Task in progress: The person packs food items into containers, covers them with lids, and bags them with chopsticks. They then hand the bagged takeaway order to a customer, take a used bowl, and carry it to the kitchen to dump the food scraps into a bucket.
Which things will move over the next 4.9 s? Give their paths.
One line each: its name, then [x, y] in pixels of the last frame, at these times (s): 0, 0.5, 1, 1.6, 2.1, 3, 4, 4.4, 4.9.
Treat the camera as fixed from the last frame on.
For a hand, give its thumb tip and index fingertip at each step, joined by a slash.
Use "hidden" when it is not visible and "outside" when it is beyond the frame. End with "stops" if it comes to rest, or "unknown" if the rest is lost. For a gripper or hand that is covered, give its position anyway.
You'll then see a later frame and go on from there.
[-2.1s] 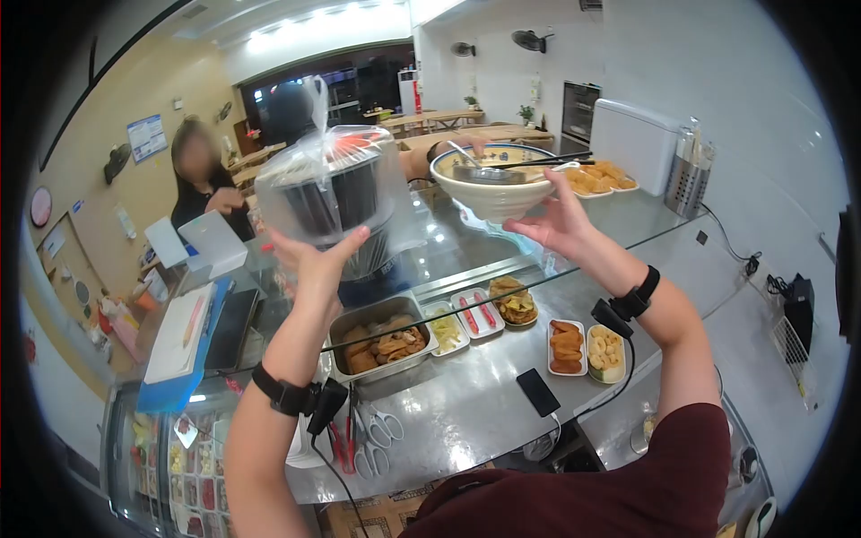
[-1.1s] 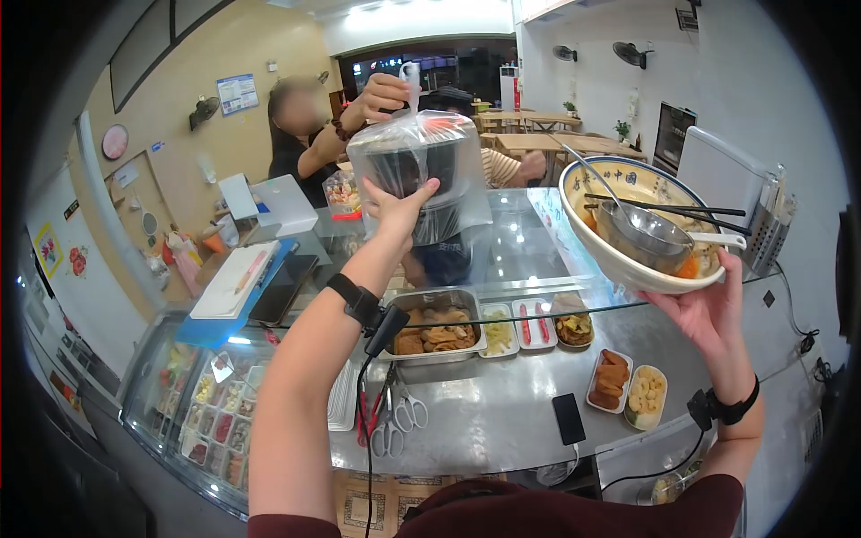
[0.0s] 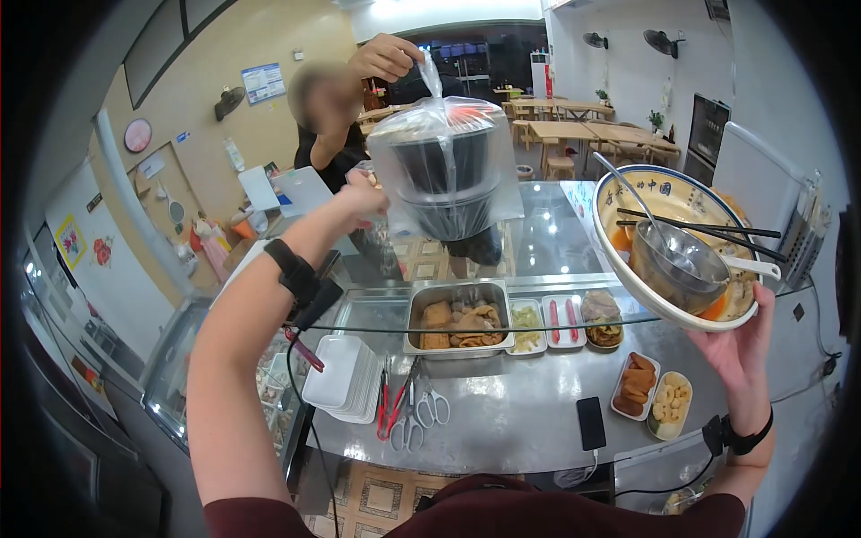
large patterned ceramic bowl: [675, 249] [685, 255] [685, 253] [718, 379] hidden hidden hidden hidden hidden
small steel bowl: [679, 266] [689, 271] [689, 269] [713, 397] hidden hidden hidden hidden hidden
bunch of black chopsticks and ladles: [686, 235] [693, 240] [693, 239] [741, 364] hidden hidden hidden hidden hidden
left hand: [387, 208]/[372, 181] [377, 185]/[384, 172] [353, 183]/[355, 155] [444, 330]/[442, 196] outside [699, 536]/[698, 536] outside/[661, 537] unknown
right hand: [757, 278]/[714, 256] [755, 286]/[722, 269] [757, 288]/[726, 267] [766, 436]/[738, 400] unknown

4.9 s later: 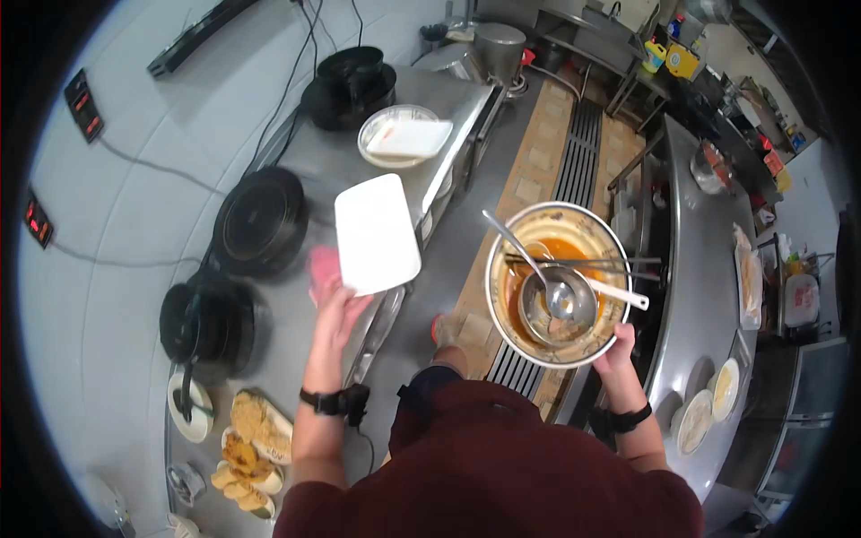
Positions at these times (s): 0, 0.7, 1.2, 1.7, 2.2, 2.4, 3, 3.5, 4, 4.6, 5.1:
large patterned ceramic bowl: [558, 284] [594, 115] [596, 48] [612, 30] [614, 20] [611, 16] [616, 20] [654, 46] [686, 76] [715, 101] [742, 134]
small steel bowl: [557, 307] [597, 127] [598, 53] [611, 32] [613, 21] [610, 17] [614, 20] [650, 44] [684, 75] [714, 101] [741, 134]
bunch of black chopsticks and ladles: [568, 269] [598, 107] [601, 45] [616, 29] [618, 20] [615, 17] [621, 21] [660, 50] [696, 71] [715, 92] [751, 126]
white rectangular tray: [377, 234] [380, 173] [436, 109] [512, 38] [543, 28] [537, 26] [527, 23] [521, 13] stops
small white bowl holding a white tray: [401, 137] [387, 157] [441, 99] [514, 32] [542, 26] [535, 25] [522, 25] [511, 15] stops
left hand: [351, 290]/[346, 271] [392, 170]/[394, 171] [462, 82]/[457, 93] [536, 7]/[532, 6] [557, 6]/[556, 6] [552, 8]/[551, 8] [553, 5]/[552, 7] [641, 37]/[643, 42] [676, 64]/[678, 69] [707, 91]/[709, 96] [736, 124]/[736, 128]
right hand: [617, 326]/[591, 295] [636, 127]/[615, 124] [625, 58]/[609, 57] [629, 37]/[620, 38] [626, 25]/[620, 25] [622, 21]/[617, 22] [624, 23]/[621, 24] [659, 48]/[655, 51] [702, 72]/[702, 75] [713, 89]/[714, 90] [751, 125]/[750, 125]

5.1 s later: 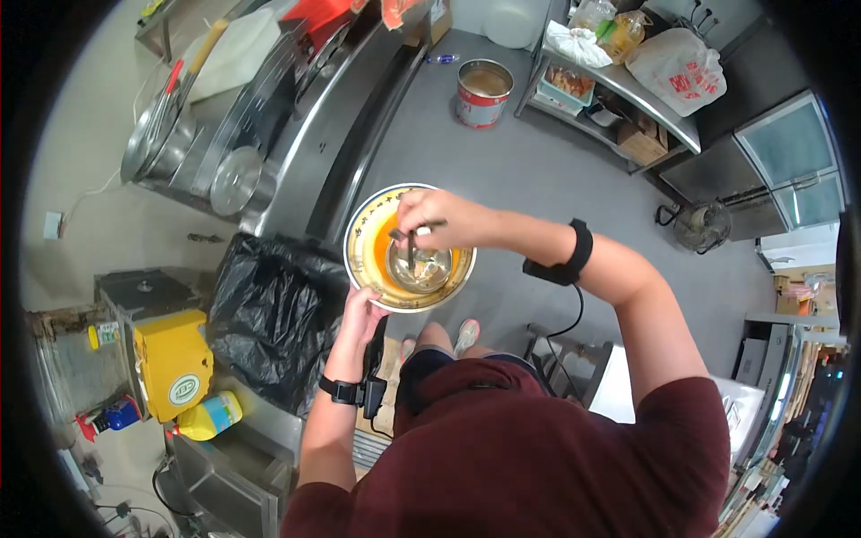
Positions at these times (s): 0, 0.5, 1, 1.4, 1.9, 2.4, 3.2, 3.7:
large patterned ceramic bowl: [409, 247] [484, 95] [497, 43] [489, 44] [486, 52] [487, 50] [452, 43] [422, 290]
small steel bowl: [418, 265] [487, 105] [495, 47] [489, 46] [487, 52] [486, 51] [452, 44] [431, 295]
bunch of black chopsticks and ladles: [413, 239] [518, 67] [521, 30] [508, 38] [496, 59] [499, 46] [473, 22] [405, 262]
left hand: [376, 291]/[379, 267] [455, 108]/[454, 100] [482, 45]/[476, 41] [485, 45]/[474, 40] [488, 54]/[473, 46] [483, 49]/[473, 48] [463, 72]/[452, 72] [478, 302]/[448, 320]
right hand: [411, 245]/[403, 239] [517, 71]/[514, 67] [522, 32]/[521, 30] [509, 39]/[508, 38] [497, 58]/[494, 59] [499, 47]/[498, 45] [483, 26]/[472, 21] [417, 238]/[375, 234]

